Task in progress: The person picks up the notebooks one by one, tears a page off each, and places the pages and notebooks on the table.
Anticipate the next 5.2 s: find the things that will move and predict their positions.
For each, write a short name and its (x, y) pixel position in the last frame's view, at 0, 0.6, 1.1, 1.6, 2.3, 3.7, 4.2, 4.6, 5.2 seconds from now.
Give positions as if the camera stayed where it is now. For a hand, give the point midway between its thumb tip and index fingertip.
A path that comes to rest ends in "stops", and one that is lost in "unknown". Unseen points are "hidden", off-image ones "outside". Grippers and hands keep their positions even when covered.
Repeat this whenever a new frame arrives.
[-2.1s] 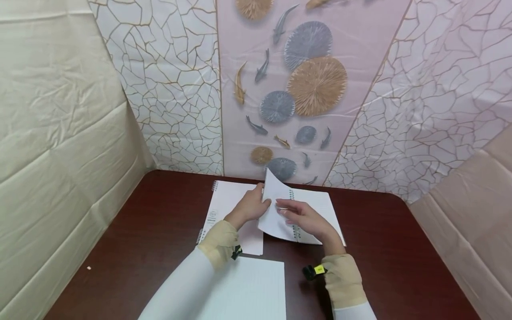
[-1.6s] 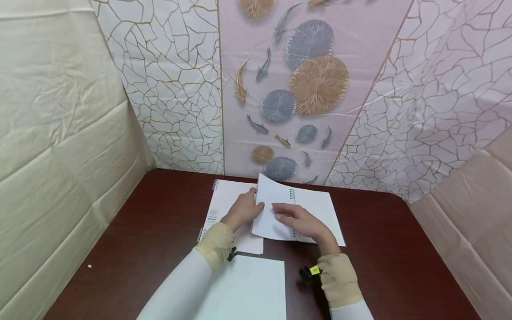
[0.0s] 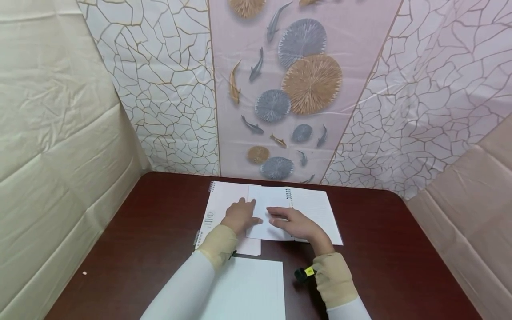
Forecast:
left hand: (263, 210) (270, 207) (279, 212) (287, 217) unknown
right hand: (273, 213) (275, 211) (282, 202) (307, 195) (324, 204) stops

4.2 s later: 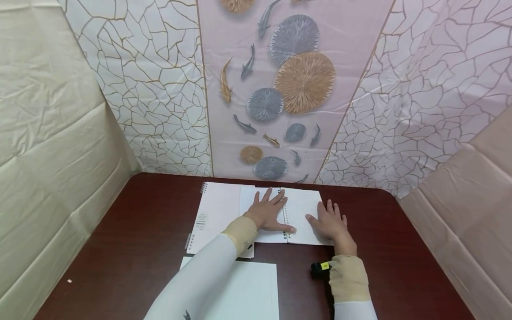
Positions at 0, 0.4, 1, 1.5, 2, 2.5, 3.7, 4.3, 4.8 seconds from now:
right hand: (318, 207) (318, 207) (317, 207) (317, 199) (323, 193) (323, 201) stops

